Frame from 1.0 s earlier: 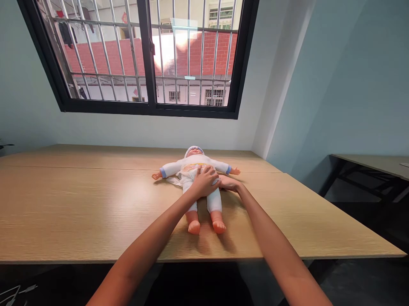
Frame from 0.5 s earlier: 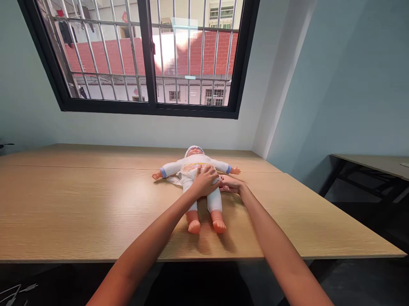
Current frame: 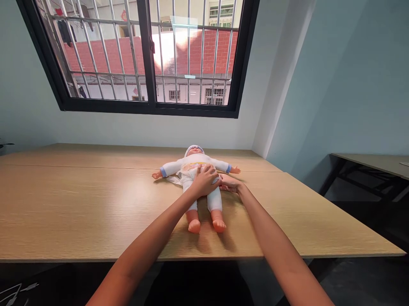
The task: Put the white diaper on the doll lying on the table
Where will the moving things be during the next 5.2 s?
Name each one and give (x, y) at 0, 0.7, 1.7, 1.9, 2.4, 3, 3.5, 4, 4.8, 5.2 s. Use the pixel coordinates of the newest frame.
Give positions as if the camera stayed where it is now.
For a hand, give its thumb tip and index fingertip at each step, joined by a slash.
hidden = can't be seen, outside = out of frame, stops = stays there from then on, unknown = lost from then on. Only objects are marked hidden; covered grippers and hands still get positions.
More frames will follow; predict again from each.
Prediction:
right hand: (213, 185)/(211, 179) (218, 181)/(217, 174) (216, 183)/(214, 175) (216, 181)/(215, 174) (219, 177)/(219, 172) (222, 178)/(224, 175) (219, 181)/(219, 178) (219, 178)/(221, 177) stops

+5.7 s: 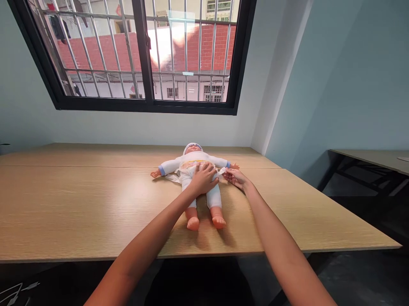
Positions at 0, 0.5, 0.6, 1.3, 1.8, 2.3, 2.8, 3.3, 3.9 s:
left hand: (218, 178)/(218, 177) (219, 179)/(219, 178) (219, 179)/(219, 178) (220, 179)/(222, 180) (219, 179)/(222, 180) (219, 177)/(218, 178) (217, 176)/(214, 169) (215, 173)/(208, 164) (213, 172)/(203, 161)
right hand: (223, 170)/(224, 171) (224, 159)/(227, 164) (224, 156)/(227, 160) (209, 160)/(213, 162) (208, 161)/(209, 164) (211, 158)/(210, 163) (216, 156)/(212, 161) (215, 158)/(212, 164) (211, 162)/(209, 165)

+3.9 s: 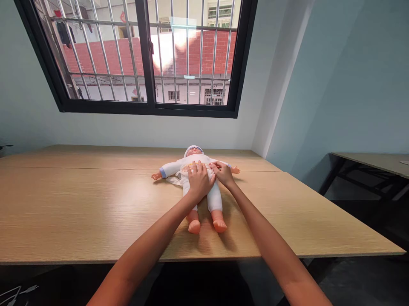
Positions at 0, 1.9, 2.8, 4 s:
white diaper: (190, 178) (197, 175) (197, 176) (202, 174)
left hand: (214, 175)/(204, 164) (183, 174)/(180, 178) (178, 180)/(177, 176) (173, 174)/(174, 170)
right hand: (212, 165)/(210, 167) (214, 167)/(212, 171) (214, 167)/(213, 172) (178, 176)/(175, 176)

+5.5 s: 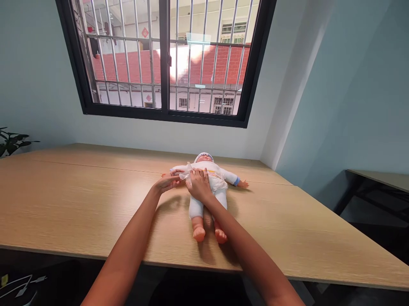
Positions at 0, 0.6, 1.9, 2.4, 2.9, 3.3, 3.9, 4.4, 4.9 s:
white diaper: (212, 182) (212, 183) (214, 182) (216, 183) (217, 184) (217, 184) (204, 184) stops
left hand: (183, 179)/(184, 173) (182, 180)/(184, 172) (193, 174)/(190, 167) (196, 177)/(196, 175) (199, 179)/(198, 178) (198, 174)/(200, 176) (205, 180)/(200, 176) (205, 180)/(199, 174) (201, 176)/(195, 177)
right hand: (187, 182)/(190, 172) (191, 178)/(198, 164) (192, 175)/(192, 177) unknown

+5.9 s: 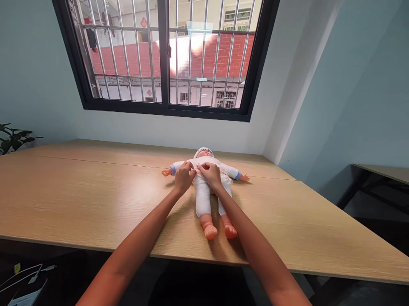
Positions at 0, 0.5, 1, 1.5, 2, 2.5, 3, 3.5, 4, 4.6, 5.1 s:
left hand: (193, 171)/(193, 171) (192, 172)/(194, 172) (192, 172)/(196, 172) (196, 169)/(196, 174) (202, 169)/(201, 169) (202, 171)/(203, 169) (203, 171)/(203, 169) (203, 172)/(204, 169) (203, 172)/(207, 169) (203, 171)/(208, 171) (203, 171)/(203, 172)
right hand: (198, 165)/(198, 171) (196, 167)/(198, 174) (197, 167)/(198, 173) (201, 164)/(201, 170) (209, 163)/(206, 167) (209, 162)/(207, 166) (210, 167)/(211, 173) (212, 171)/(211, 174) (213, 169)/(211, 167) (210, 168)/(207, 166) (210, 170)/(208, 168)

